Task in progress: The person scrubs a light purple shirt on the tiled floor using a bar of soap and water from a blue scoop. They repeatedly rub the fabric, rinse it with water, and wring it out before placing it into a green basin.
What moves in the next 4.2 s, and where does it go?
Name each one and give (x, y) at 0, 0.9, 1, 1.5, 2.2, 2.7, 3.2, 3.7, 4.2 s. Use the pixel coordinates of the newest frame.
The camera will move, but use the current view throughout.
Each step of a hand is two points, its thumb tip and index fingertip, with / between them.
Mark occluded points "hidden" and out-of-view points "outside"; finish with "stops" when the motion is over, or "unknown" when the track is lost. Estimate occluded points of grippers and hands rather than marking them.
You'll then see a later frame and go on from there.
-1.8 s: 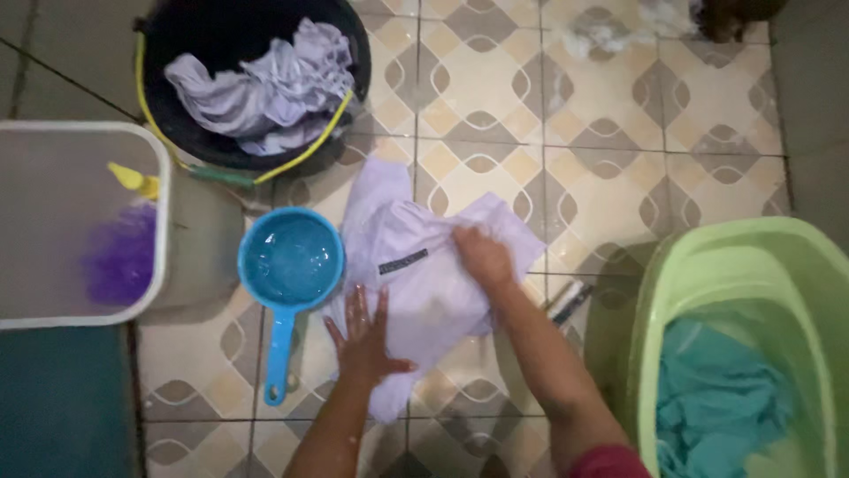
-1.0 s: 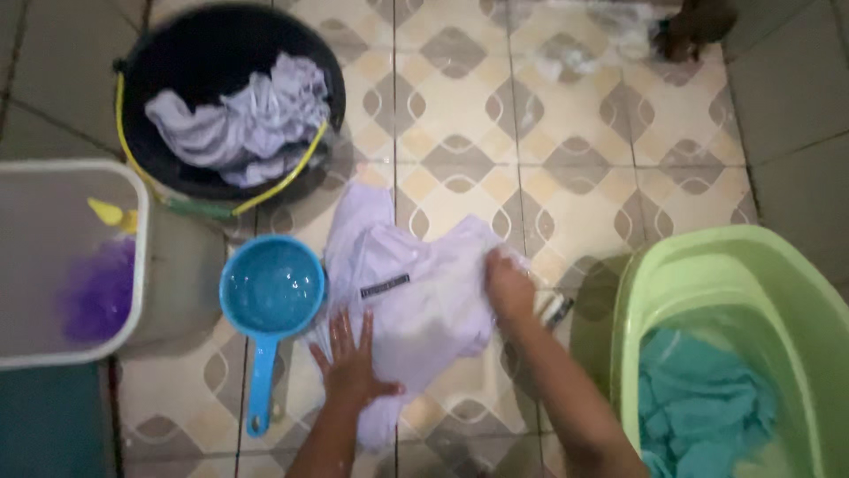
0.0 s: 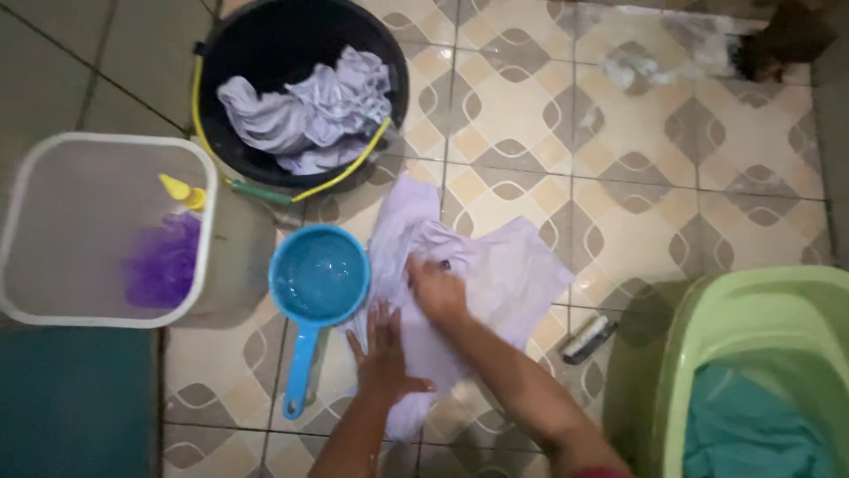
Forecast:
light purple shirt: (458, 289) (445, 296) (449, 288) (443, 290) (442, 291) (432, 299) (432, 299) (445, 292) (441, 288)
black scrub brush: (588, 339) (588, 339) (588, 339) (588, 339) (588, 339) (583, 318) (507, 324) (525, 258) (459, 294)
left hand: (432, 393)/(391, 310) (424, 410)/(352, 344) (422, 409)/(353, 341) (419, 401)/(342, 337) (421, 408)/(355, 340) (392, 339)/(389, 343) (364, 255)/(371, 270) (423, 405)/(369, 328) (419, 406)/(368, 327)
right hand: (418, 282)/(410, 265) (412, 281)/(419, 273) (392, 317)/(395, 311) (459, 331)/(448, 315) (331, 389)/(323, 369) (562, 312)/(582, 291) (514, 313)/(508, 298) (504, 275)/(509, 266) (445, 305)/(448, 294)

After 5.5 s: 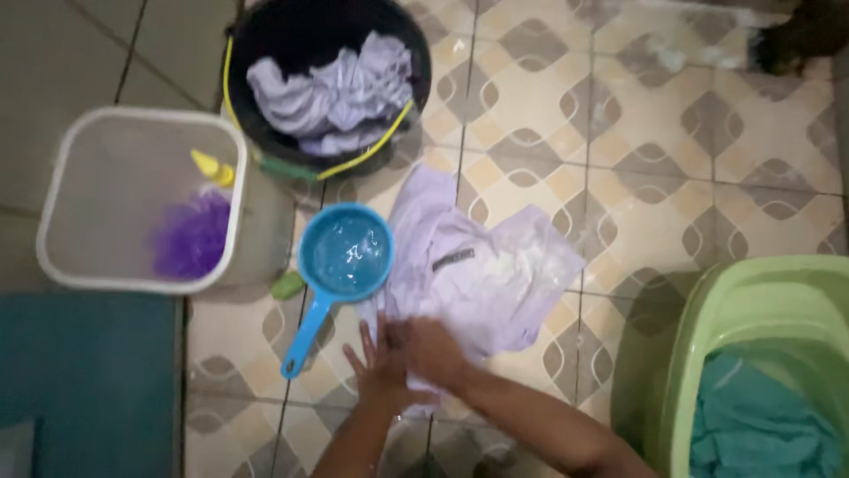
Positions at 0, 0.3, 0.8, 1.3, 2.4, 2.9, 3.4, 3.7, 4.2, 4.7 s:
light purple shirt: (462, 281) (457, 287) (469, 281) (462, 291) (461, 313) (461, 314) (456, 310) (457, 315) (454, 308) (458, 314)
black scrub brush: (398, 332) hidden hidden hidden hidden (439, 348) hidden hidden hidden (533, 255)
left hand: (434, 409)/(390, 326) (431, 405)/(388, 323) (430, 405)/(387, 320) (421, 346)/(406, 329) (454, 397)/(432, 304) (445, 394)/(432, 301) (447, 394)/(430, 298) (439, 403)/(426, 308) (441, 388)/(426, 295) (444, 395)/(425, 300)
right hand: (419, 324)/(422, 308) (442, 274)/(447, 264) (433, 332)/(436, 317) (459, 346)/(458, 343) (492, 298)/(494, 285) (479, 323)/(481, 316) (467, 304)/(469, 296) (466, 299)/(469, 295) (471, 289)/(466, 283) (518, 254)/(523, 261)

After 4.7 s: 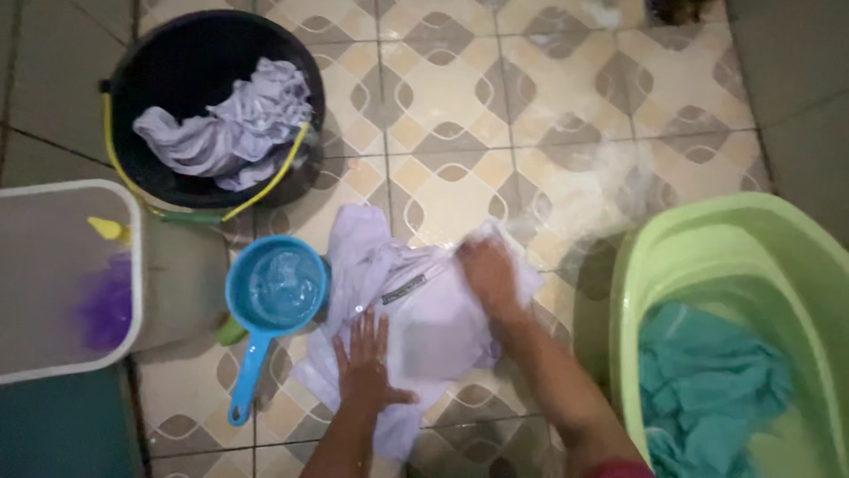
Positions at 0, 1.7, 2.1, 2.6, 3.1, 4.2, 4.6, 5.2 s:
black scrub brush: (474, 248) (511, 271) (545, 265) (534, 270) (540, 266) (479, 305) (480, 288) (483, 302)
left hand: (415, 404)/(379, 315) (416, 407)/(380, 315) (495, 337)/(501, 305) (466, 294)/(472, 280) (450, 282)/(452, 282) (472, 328)/(476, 265) (463, 298)/(476, 262) (465, 308)/(479, 271)
right hand: (460, 251)/(468, 256) (501, 274)/(509, 270) (535, 279)/(552, 250) (531, 273)/(540, 257) (526, 279)/(547, 255) (477, 309)/(489, 286) (470, 294)/(487, 277) (473, 308)/(488, 292)

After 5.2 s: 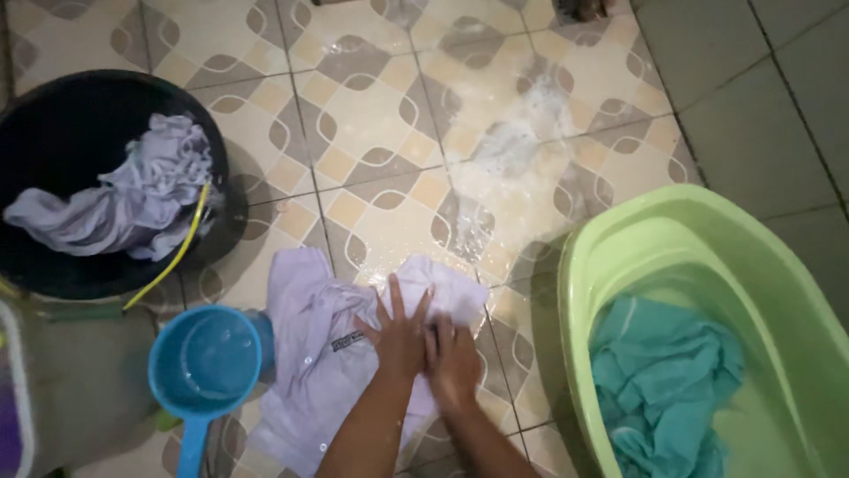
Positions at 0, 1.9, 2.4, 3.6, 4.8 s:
light purple shirt: (356, 356) (363, 364) (372, 368) stops
black scrub brush: (436, 328) (434, 261) (477, 246) hidden hidden
left hand: (420, 335)/(428, 293) (385, 456)/(329, 398) (391, 469)/(320, 408) (378, 477)/(310, 413) (379, 474)/(325, 386)
right hand: (427, 336)/(439, 317) (425, 257)/(430, 263) (451, 256)/(458, 248) (375, 353)/(378, 344) (384, 378)/(379, 364)

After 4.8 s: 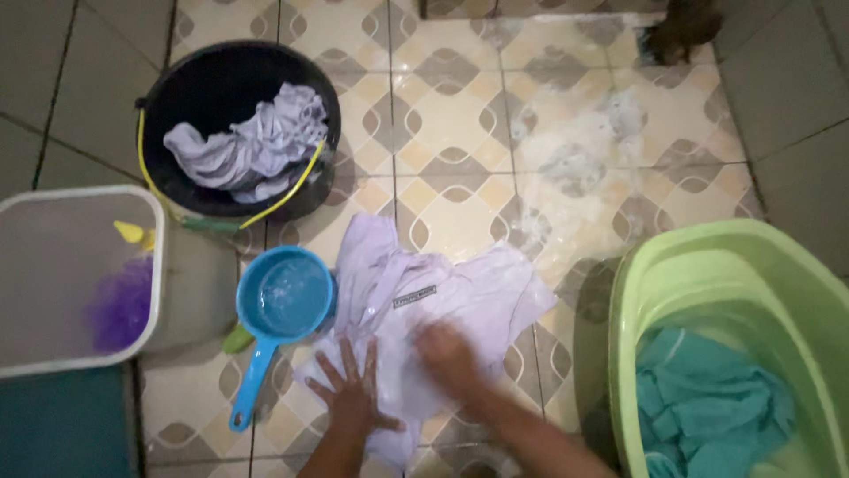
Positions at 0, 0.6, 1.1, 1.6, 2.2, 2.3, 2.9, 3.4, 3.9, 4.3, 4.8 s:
light purple shirt: (417, 329) (420, 320) (418, 329) (412, 332) (419, 318) (429, 313) (433, 305) (420, 336) (423, 334) (413, 348) (406, 344)
black scrub brush: hidden hidden hidden hidden (566, 254) (589, 242) (669, 290) (487, 220) (397, 350) (428, 286) (492, 264)
left hand: (401, 428)/(369, 338) (406, 424)/(364, 342) (407, 431)/(363, 343) (402, 438)/(360, 347) (396, 415)/(379, 380) (402, 400)/(379, 367) (429, 322)/(432, 303) (361, 392)/(346, 364) (420, 399)/(352, 352) (395, 420)/(359, 366) (270, 347)/(260, 326)
right hand: (421, 344)/(419, 332) (399, 321)/(389, 311) (472, 277)/(477, 267) (513, 284)/(522, 287) (555, 237)/(564, 229) (582, 222)/(584, 219) (666, 269)/(702, 260) (463, 232)/(489, 204) (403, 355)/(387, 343) (423, 288)/(420, 270) (436, 307)/(442, 276)

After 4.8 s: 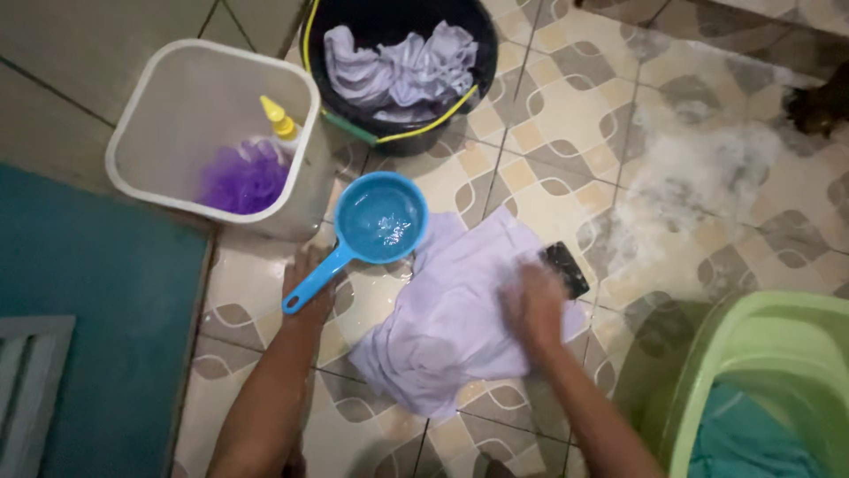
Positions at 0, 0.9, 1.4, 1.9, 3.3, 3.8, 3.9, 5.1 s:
light purple shirt: (464, 312) (471, 305) (484, 296) (481, 300) (469, 306) (475, 292) (476, 295) (493, 296)
black scrub brush: (565, 270) (565, 270) (565, 270) (565, 270) (561, 261) (496, 256) (492, 259) (437, 277)
left hand: (333, 270)/(331, 248) (448, 364)/(403, 310) (440, 358)/(380, 305) (435, 372)/(387, 312) (378, 200)/(394, 200) (432, 366)/(390, 300) (435, 369)/(391, 302) (434, 377)/(386, 308)
right hand: (504, 288)/(521, 262) (487, 278)/(500, 273) (431, 305)/(425, 294) (485, 240)/(491, 240) (544, 274)/(556, 248) (483, 276)/(485, 270) (464, 285)/(465, 274) (431, 291)/(431, 278)

